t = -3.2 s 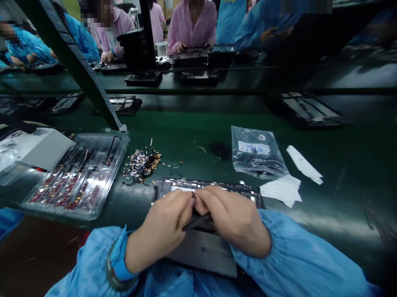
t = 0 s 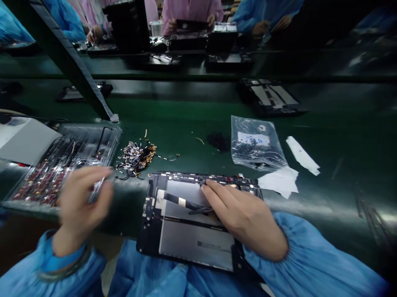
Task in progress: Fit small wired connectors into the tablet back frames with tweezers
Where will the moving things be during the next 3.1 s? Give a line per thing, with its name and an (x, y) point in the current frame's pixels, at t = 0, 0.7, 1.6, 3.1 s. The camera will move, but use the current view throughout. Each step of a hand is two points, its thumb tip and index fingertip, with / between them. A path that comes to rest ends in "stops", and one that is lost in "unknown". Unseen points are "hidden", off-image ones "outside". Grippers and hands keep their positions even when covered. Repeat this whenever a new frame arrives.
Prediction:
black tweezers: (202, 211) (216, 219) (225, 221) (241, 201)
thin black connector cable: (202, 181) (208, 186) (212, 190) (215, 191)
left hand: (112, 180)/(111, 172) (193, 196)/(204, 188) (194, 197)/(204, 188) (197, 188)/(204, 180)
right hand: (217, 195)/(205, 187) (236, 203)/(215, 193) (238, 202)/(220, 193) (238, 195)/(235, 198)

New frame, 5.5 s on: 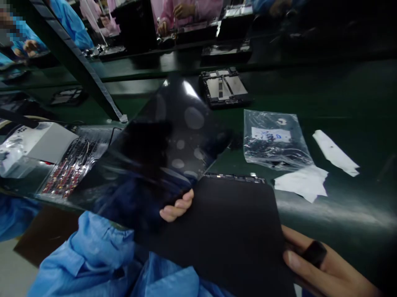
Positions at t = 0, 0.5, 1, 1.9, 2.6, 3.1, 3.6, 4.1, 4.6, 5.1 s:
black tweezers: hidden hidden hidden (200, 201) (220, 195) (218, 210) (227, 228) (220, 242) (227, 235) (325, 151)
black tablet frame with silver panels: hidden hidden (150, 95) (129, 97) stops
thin black connector cable: hidden hidden hidden (168, 150) (184, 173) (174, 179) (164, 185) (153, 191) (163, 191) (161, 175)

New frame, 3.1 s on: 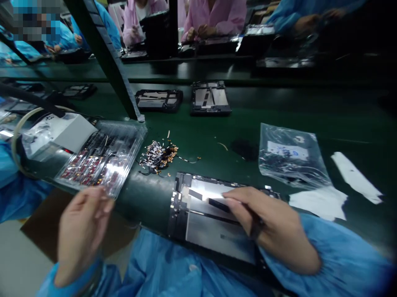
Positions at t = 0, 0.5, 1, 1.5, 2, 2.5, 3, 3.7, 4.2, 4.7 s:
black tweezers: (239, 214) (251, 233) (251, 241) (257, 236) (351, 173) (360, 201) (344, 192) (322, 195) (271, 185) (267, 179)
thin black connector cable: (196, 179) (186, 183) (176, 188) (184, 189) (183, 174) (207, 164) (207, 164) (224, 169) (215, 172) (203, 169)
left hand: (102, 185)/(105, 191) (109, 192)/(117, 193) (183, 200)/(190, 210) (189, 204)/(194, 212) (194, 188)/(188, 185) (220, 173)/(210, 170) (219, 176)/(210, 170) (236, 185)/(227, 186) (225, 189)/(224, 193) (213, 183)/(211, 186)
right hand: (226, 204)/(220, 201) (229, 233)/(225, 218) (207, 228)/(208, 215) (221, 221)/(220, 218) (318, 167)/(326, 170) (316, 185)/(317, 183) (307, 178)/(304, 175) (283, 185)/(279, 188) (256, 178)/(250, 184) (251, 173)/(246, 180)

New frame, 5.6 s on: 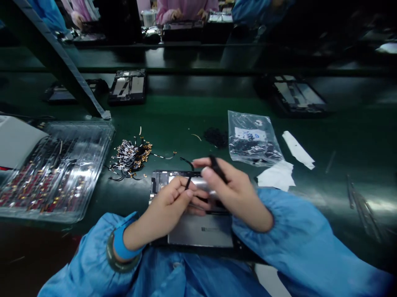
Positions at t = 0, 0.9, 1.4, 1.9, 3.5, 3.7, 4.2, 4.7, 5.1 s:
black tweezers: (218, 170) (282, 158) (208, 189) (202, 194) (215, 198) (214, 198) (270, 209) (270, 212) (264, 215)
black tablet frame with silver panels: (202, 214) (202, 214) (202, 214) (202, 214) (202, 214) (202, 214) (203, 211) (184, 189) (164, 166)
black foam sheet: hidden hidden hidden hidden hidden hidden hidden (194, 220) (202, 233)
thin black connector cable: (190, 175) (245, 176) (204, 178) (200, 179) (209, 181) (210, 181) hidden hidden hidden
right hand: (204, 167)/(197, 166) (242, 161)/(240, 169) (215, 185)/(203, 177) (213, 187)/(204, 180) (229, 188)/(218, 183) (232, 189)/(219, 183) (258, 203)/(252, 198) (253, 211)/(239, 210) (244, 217)/(236, 214)

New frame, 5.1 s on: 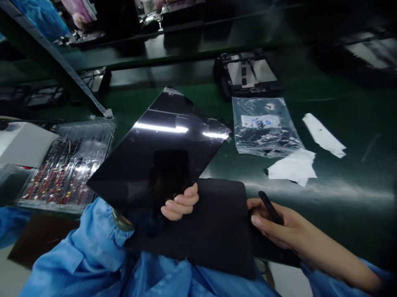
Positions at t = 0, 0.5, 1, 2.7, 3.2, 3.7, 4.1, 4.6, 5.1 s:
black tweezers: (270, 210) (269, 217) (303, 207) hidden hidden hidden (372, 157) (320, 157) (306, 154)
black tablet frame with silver panels: (158, 161) (161, 152) (208, 205) (112, 86) stops
black tablet frame with silver panels: (248, 74) (248, 74) (248, 74) hidden hidden hidden (189, 223) (201, 219) (200, 218)
black foam sheet: (202, 227) (204, 229) (216, 251) hidden hidden hidden hidden hidden hidden
left hand: (197, 194)/(187, 195) (195, 193)/(188, 197) (181, 162)/(175, 162) (77, 184)/(86, 183) (86, 176)/(90, 171) (134, 144)/(146, 139) (150, 174)/(157, 164) (171, 176)/(172, 167) (171, 176)/(171, 168)
right hand: (246, 212)/(240, 209) (246, 228)/(236, 208) (287, 199)/(259, 188) unknown

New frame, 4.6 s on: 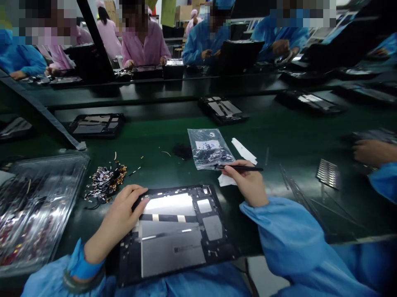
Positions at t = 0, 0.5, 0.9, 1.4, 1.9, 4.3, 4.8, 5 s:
black tweezers: (241, 168) (235, 167) (233, 165) (197, 184) (181, 189) (190, 174) (166, 209) (152, 212)
left hand: (146, 199)/(148, 191) (147, 200)/(147, 192) (147, 200)/(146, 192) (176, 217)/(173, 197) (175, 215)/(168, 211) unknown
right hand: (225, 167)/(231, 165) (220, 165)/(220, 163) (220, 164)/(221, 163) (186, 187)/(189, 188) (175, 187)/(178, 190) (175, 175)/(178, 176) (159, 202)/(149, 192) (148, 203)/(140, 194)

